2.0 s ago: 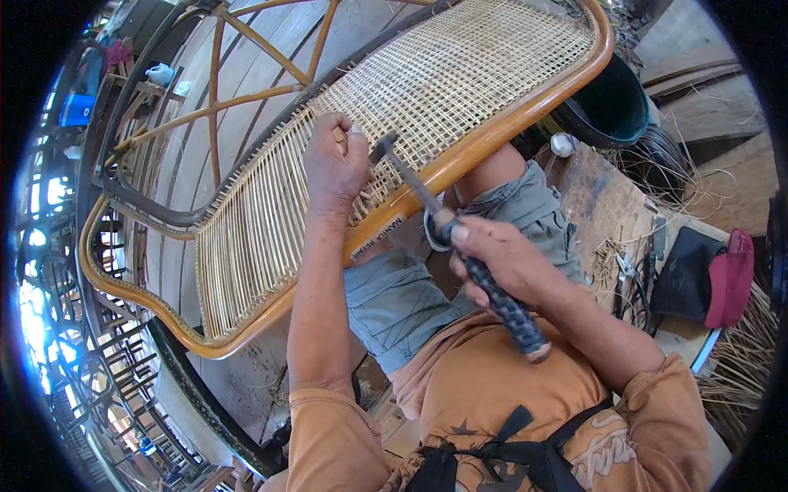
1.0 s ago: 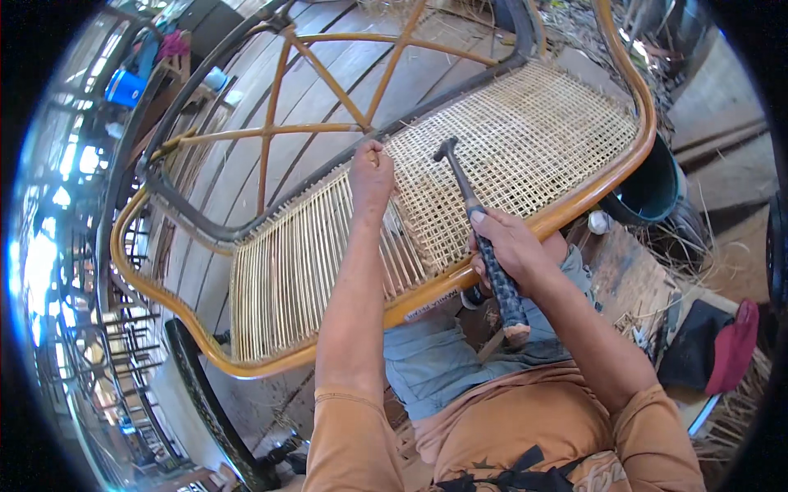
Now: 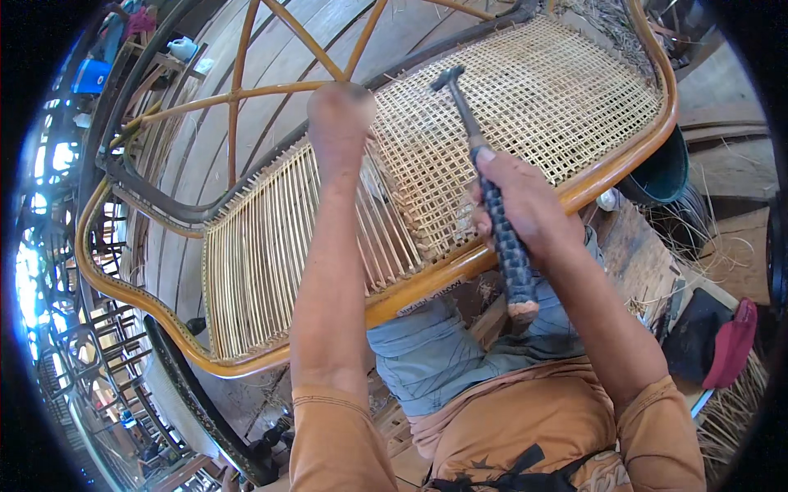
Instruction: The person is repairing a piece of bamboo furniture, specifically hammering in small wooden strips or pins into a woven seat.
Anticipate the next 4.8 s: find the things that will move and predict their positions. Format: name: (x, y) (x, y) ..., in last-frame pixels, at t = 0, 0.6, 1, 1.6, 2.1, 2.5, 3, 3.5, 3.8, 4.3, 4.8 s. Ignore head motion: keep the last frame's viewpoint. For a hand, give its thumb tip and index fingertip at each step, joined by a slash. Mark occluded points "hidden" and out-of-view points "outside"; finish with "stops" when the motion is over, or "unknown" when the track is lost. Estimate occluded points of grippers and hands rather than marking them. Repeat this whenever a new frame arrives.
small hammer with black wrapped handle: (486, 176) (454, 160) (445, 168) (458, 160) (427, 166) (456, 158) (440, 156) (477, 190) (473, 194) (475, 184) (458, 175)
short pointed wooden stick: (362, 124) (361, 122) (377, 118) (370, 110) (367, 108) (330, 96) (343, 109) (372, 126) (371, 129) (356, 111) (374, 117)
left hand: (352, 98)/(349, 94) (356, 93)/(349, 89) (376, 88)/(369, 80) (365, 81)/(361, 77) (364, 87)/(359, 81) (326, 77)/(319, 72) (338, 88)/(331, 85) (379, 103)/(371, 98) (377, 106)/(371, 102) (360, 89)/(349, 86) (377, 92)/(367, 88)
right hand: (482, 148)/(482, 183) (445, 136)/(445, 160) (442, 134)/(435, 160) (447, 130)/(446, 158) (416, 141)/(416, 168) (438, 133)/(452, 163) (414, 137)/(438, 160) (464, 164)/(473, 199) (463, 161)/(463, 200) (462, 142)/(463, 183) (448, 148)/(439, 172)

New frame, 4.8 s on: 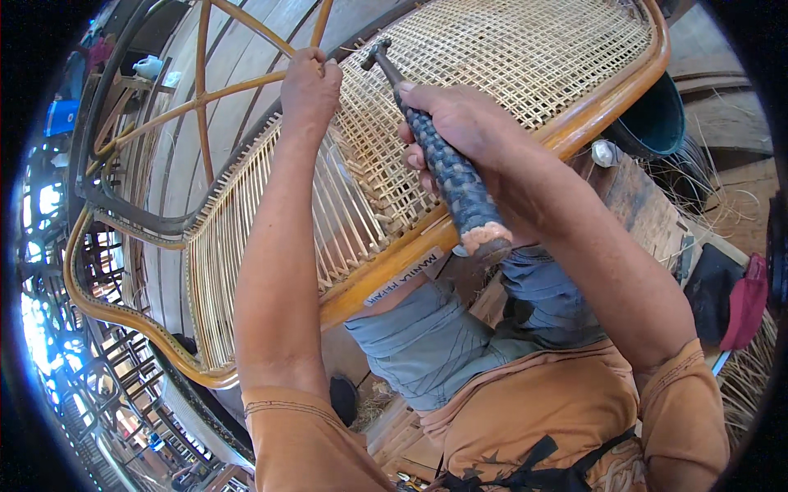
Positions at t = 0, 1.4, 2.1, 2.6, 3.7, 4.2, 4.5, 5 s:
small hammer with black wrapped handle: (424, 129) (468, 189) (483, 201) (488, 216) (504, 246) (500, 263) (524, 250) (525, 248)
short pointed wooden stick: (332, 89) (333, 102) (334, 116) (332, 122) (331, 129) (346, 130) stops
left hand: (331, 61)/(321, 60) (333, 73)/(322, 69) (329, 83)/(324, 81) (327, 89)/(326, 86) (322, 94)/(317, 93) (336, 94)/(331, 91) (339, 98)/(334, 96) (345, 98)/(340, 96)
right hand: (405, 99)/(401, 129) (452, 145)/(451, 198) (465, 159)/(470, 204) (471, 169)/(476, 214) (492, 213)/(495, 252) (499, 227)/(503, 258) (522, 224)/(511, 249) (522, 220)/(509, 246)

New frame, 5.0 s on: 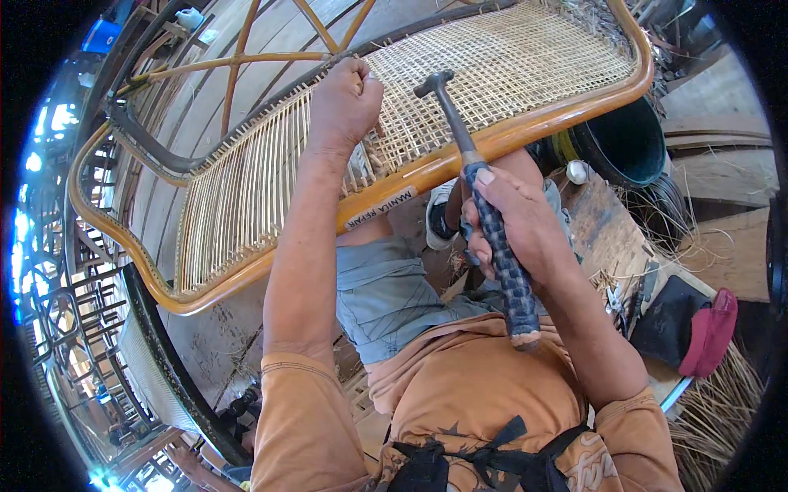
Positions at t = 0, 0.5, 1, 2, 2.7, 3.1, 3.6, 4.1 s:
small hammer with black wrapped handle: (483, 199) (483, 205) (480, 201) (482, 207) (487, 195) (477, 203) (472, 216) (490, 217)
short pointed wooden stick: (367, 105) (354, 125) (351, 131) (365, 108) (379, 114) (375, 105) (380, 107) (383, 114)
left hand: (371, 78)/(367, 77) (360, 96)/(358, 93) (352, 97)/(351, 94) (370, 85)/(365, 81) (392, 83)/(387, 78) (379, 81)/(376, 78) (384, 86)/(380, 81) (386, 94)/(384, 87)
right hand: (482, 175)/(471, 199) (481, 200)/(469, 207) (479, 206)/(465, 207) (476, 195)/(463, 205) (492, 164)/(485, 189) (474, 187)/(459, 202) (487, 195)/(476, 212) (496, 205)/(483, 219)

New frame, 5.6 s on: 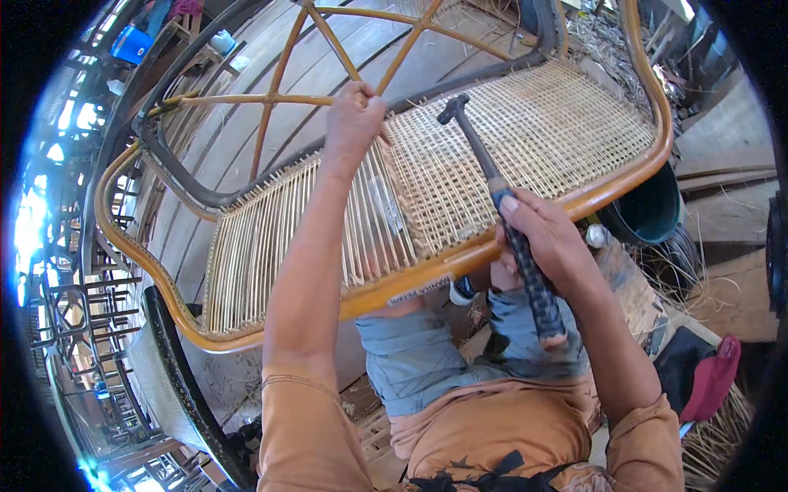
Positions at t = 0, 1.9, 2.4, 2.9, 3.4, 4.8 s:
small hammer with black wrapped handle: (507, 213) (457, 168) (451, 178) (442, 155) (446, 162) (435, 159)
short pointed wooden stick: (373, 119) (394, 126) (396, 123) (385, 119) stops
left hand: (375, 101)/(371, 98) (397, 107)/(396, 111) (393, 101)/(392, 102) (386, 98)/(382, 99) (391, 98)/(387, 99) (389, 94)/(385, 91)
right hand: (507, 204)/(500, 222) (449, 135)/(447, 164) (444, 145)/(440, 167) (430, 128)/(434, 149) (435, 132)/(437, 154) (419, 146)/(423, 155)

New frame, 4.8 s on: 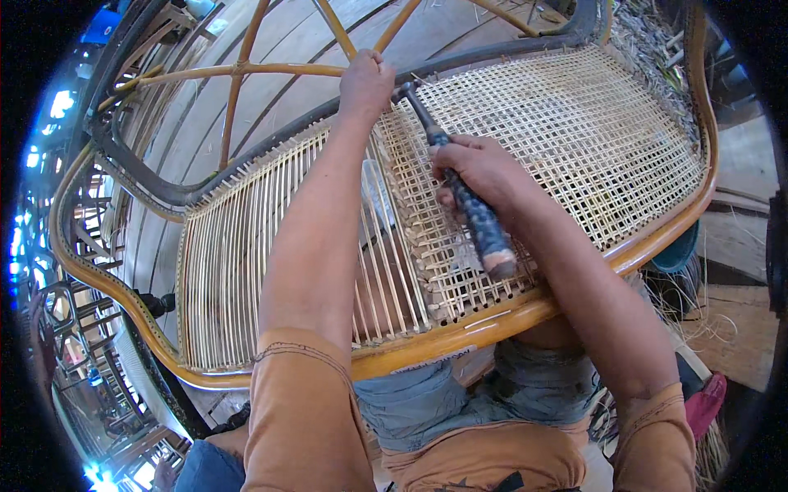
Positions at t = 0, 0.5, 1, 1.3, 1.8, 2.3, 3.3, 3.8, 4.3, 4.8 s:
small hammer with black wrapped handle: (451, 170) (459, 158) (458, 174) (473, 171) (461, 188) (500, 199) (473, 215) (487, 189) (465, 194) (475, 197)
short pointed wooden stick: (385, 93) (387, 99) (384, 100) (386, 103) (389, 106) (377, 102) (388, 112) (383, 102) (384, 104) (374, 107)
left hand: (387, 66)/(381, 61) (384, 66)/(380, 66) (386, 68)/(380, 68) (385, 71)/(382, 72) (387, 73)/(382, 72) (377, 71)/(372, 70) (395, 78)/(389, 76) (382, 72)/(380, 72) (387, 73)/(382, 73) (376, 75)/(374, 78)
right hand: (431, 150)/(434, 161) (440, 144)/(445, 156) (438, 153)/(443, 172) (458, 157)/(455, 173) (451, 160)/(453, 185) (489, 174)/(479, 182) (464, 181)/(449, 208) (484, 162)/(469, 184) (455, 163)/(443, 192) (467, 167)/(455, 186)

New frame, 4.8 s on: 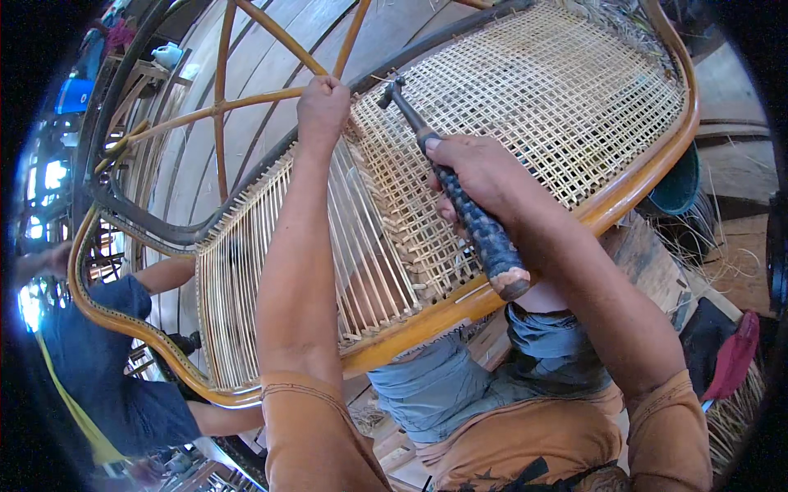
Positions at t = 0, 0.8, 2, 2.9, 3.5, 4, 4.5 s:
small hammer with black wrapped handle: (445, 172) (494, 165) (543, 122) (518, 159) (513, 185) (495, 209) (524, 237)
short pointed wooden stick: (345, 113) hidden (413, 117) (357, 109) (377, 110) (371, 118) (368, 124)
left hand: (338, 83)/(339, 86) (321, 102)/(329, 96) (432, 131)/(387, 108) (356, 76)/(350, 95) (376, 86)/(368, 90) (365, 92)/(361, 95) (374, 97)/(367, 102)
right hand: (429, 145)/(424, 167) (483, 162)/(476, 147) (519, 109)/(515, 109) (507, 145)/(502, 162) (502, 158)/(488, 178) (477, 162)/(481, 204) (514, 218)/(502, 231)

